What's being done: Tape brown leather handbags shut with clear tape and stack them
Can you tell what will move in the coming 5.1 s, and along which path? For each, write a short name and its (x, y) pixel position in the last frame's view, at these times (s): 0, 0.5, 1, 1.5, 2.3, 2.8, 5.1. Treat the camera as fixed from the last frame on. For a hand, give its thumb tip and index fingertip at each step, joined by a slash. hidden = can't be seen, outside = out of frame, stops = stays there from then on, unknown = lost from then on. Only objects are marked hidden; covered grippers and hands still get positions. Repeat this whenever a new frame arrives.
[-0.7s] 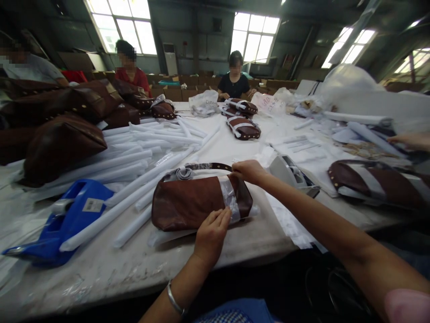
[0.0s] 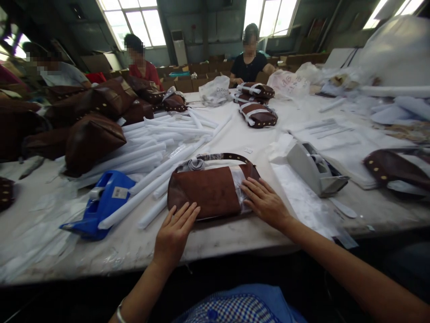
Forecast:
brown leather handbag: (212, 191) (216, 191) (209, 181) (211, 188) (213, 183) (211, 175) (234, 194)
white paper strip: hidden hidden hidden hidden (288, 177) (274, 180) hidden
left hand: (189, 221)/(200, 207) (191, 221)/(198, 209) (189, 219)/(196, 207) (201, 224)/(203, 208) (194, 209)/(204, 195) (191, 203)/(195, 185) (221, 216)/(230, 210)
right hand: (248, 201)/(240, 188) (228, 218)/(225, 220) (220, 204)/(216, 204) (220, 201)/(216, 199) (293, 195)/(290, 190) (272, 215)/(266, 214) (211, 166)/(213, 164)

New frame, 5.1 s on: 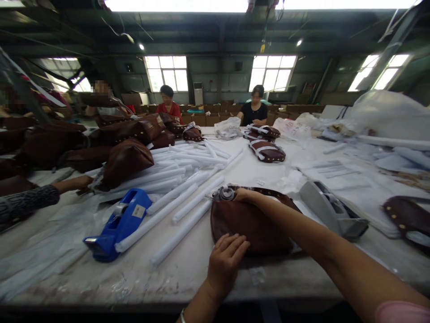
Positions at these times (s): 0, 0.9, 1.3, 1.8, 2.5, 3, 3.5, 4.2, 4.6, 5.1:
brown leather handbag: (254, 224) (254, 224) (257, 226) (263, 221) stops
white paper strip: hidden (234, 187) (237, 190) (241, 217) (248, 222) (245, 219) (247, 222) (248, 226) (246, 224) (246, 223)
left hand: (241, 247)/(250, 242) (240, 246)/(250, 241) (243, 251)/(253, 245) (242, 251)/(242, 238) (242, 252)/(251, 242) (241, 253)/(252, 242) (248, 254)/(252, 244) (247, 253)/(253, 244) (247, 252)/(251, 248) (244, 255)/(250, 253)
right hand: (226, 193)/(228, 192) (232, 187)/(229, 175) (235, 179)/(234, 176) (253, 243)/(242, 240) (268, 281)/(255, 275) (256, 250)/(250, 240) (272, 278)/(261, 263) (271, 314)/(260, 307) (277, 279)/(265, 275) (252, 233)/(248, 234)

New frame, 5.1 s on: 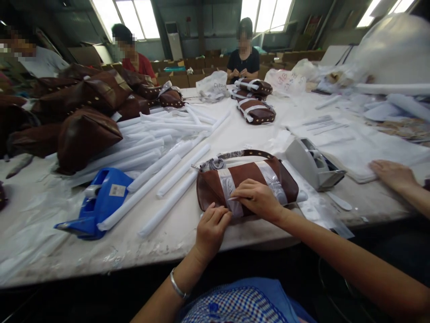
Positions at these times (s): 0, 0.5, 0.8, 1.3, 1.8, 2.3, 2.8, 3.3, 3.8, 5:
brown leather handbag: (247, 184) (247, 184) (241, 188) (242, 188) (241, 188) (241, 186) (240, 187) (239, 188) (241, 186) (246, 190)
white paper strip: (228, 188) (229, 186) (231, 190) (232, 190) (231, 189) (232, 189) (231, 191) (230, 191) (227, 189) (231, 199)
piece of clear tape: hidden hidden hidden (335, 161) (350, 169) (346, 194) (350, 187) (341, 206) (233, 205) (229, 191)
left hand: (227, 216)/(233, 214) (226, 214)/(234, 203) (227, 214)/(235, 202) (228, 214)/(235, 203) (228, 214)/(236, 202) (227, 213)/(236, 201) (227, 214)/(235, 202) stops
right hand: (234, 197)/(230, 199) (235, 185)/(234, 183) (319, 157)/(320, 152) (334, 153)/(333, 156) (358, 170)/(357, 166) (358, 189)/(351, 191) (353, 186)/(352, 187) (363, 215)/(343, 209) (236, 206)/(244, 202) (225, 190)/(230, 184)

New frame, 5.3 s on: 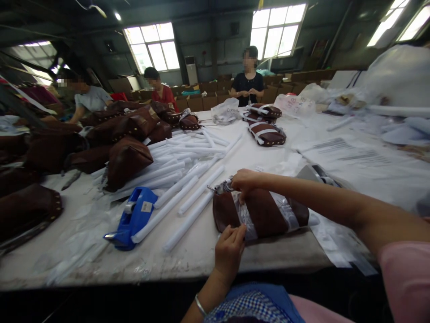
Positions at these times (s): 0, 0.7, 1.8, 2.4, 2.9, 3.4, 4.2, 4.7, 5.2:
brown leather handbag: (259, 212) (256, 211) (241, 214) (298, 126) stops
brown leather handbag: (128, 161) (128, 161) (128, 161) (128, 161) (126, 160) (106, 138) (255, 216) (242, 204) (242, 200)
white paper strip: (243, 215) (238, 216) (219, 212) hidden hidden hidden (292, 124) stops
piece of clear tape: (241, 206) (245, 212) (229, 204) hidden hidden hidden hidden hidden hidden
left hand: (240, 238)/(247, 226) (251, 235)/(251, 215) (215, 214)/(204, 197) (176, 187)/(170, 177) (142, 150)/(128, 146) (65, 117)/(69, 118) (223, 216)/(229, 213) (235, 232)/(237, 197) (225, 216)/(235, 200)
right hand: (238, 200)/(240, 192) (245, 204)/(239, 195) (296, 193)/(289, 195) (242, 176)/(238, 177) unknown

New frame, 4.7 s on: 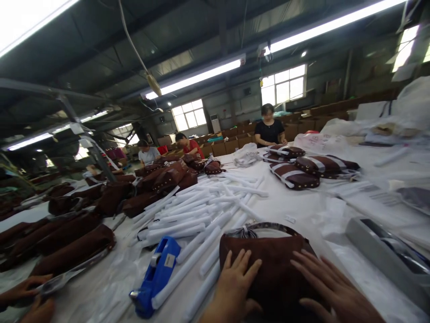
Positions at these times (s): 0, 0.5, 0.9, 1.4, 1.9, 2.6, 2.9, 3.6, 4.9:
brown leather handbag: (270, 271) (271, 264) (269, 267) (268, 267) (267, 266) (267, 267) (265, 264) (264, 261) (260, 256)
left hand: (265, 318)/(261, 261) (252, 286)/(261, 264) (248, 292)/(262, 272) (259, 298)/(262, 277) (253, 294)/(262, 287) (234, 287)/(245, 283) (236, 293)/(248, 275) (255, 283)/(273, 269) (256, 280)/(272, 266)
right hand: (308, 301)/(296, 266) (304, 306)/(277, 263) (297, 294)/(276, 275) (286, 291)/(271, 273) (289, 295)/(273, 285) (290, 297)/(273, 294) (290, 294)/(272, 294) (286, 294)/(273, 285) (282, 252)/(279, 233)

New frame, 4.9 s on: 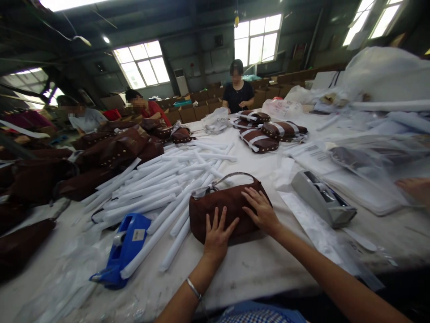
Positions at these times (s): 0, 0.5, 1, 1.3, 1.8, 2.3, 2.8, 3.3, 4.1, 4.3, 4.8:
brown leather handbag: (228, 214) (229, 210) (217, 192) (237, 227) (237, 226) (238, 224) (237, 224) (238, 225) (237, 222) (235, 222) (234, 221)
left hand: (225, 231)/(239, 219) (214, 235)/(230, 217) (228, 230)/(226, 216) (246, 257)/(247, 249) (208, 243)/(223, 232) (203, 242)/(216, 230) (201, 243)/(201, 232) (207, 244)/(212, 235) (227, 233)/(225, 214) (227, 235)/(223, 214) (228, 237)/(222, 215)
right hand: (247, 207)/(246, 192) (274, 202)/(258, 210) (253, 230)/(243, 194) (242, 241)/(228, 223) (247, 250)/(228, 247) (265, 241)/(242, 235) (262, 243)/(242, 237) (238, 242)/(221, 233) (239, 256)/(227, 253) (244, 231)/(238, 214) (230, 234)/(228, 210)

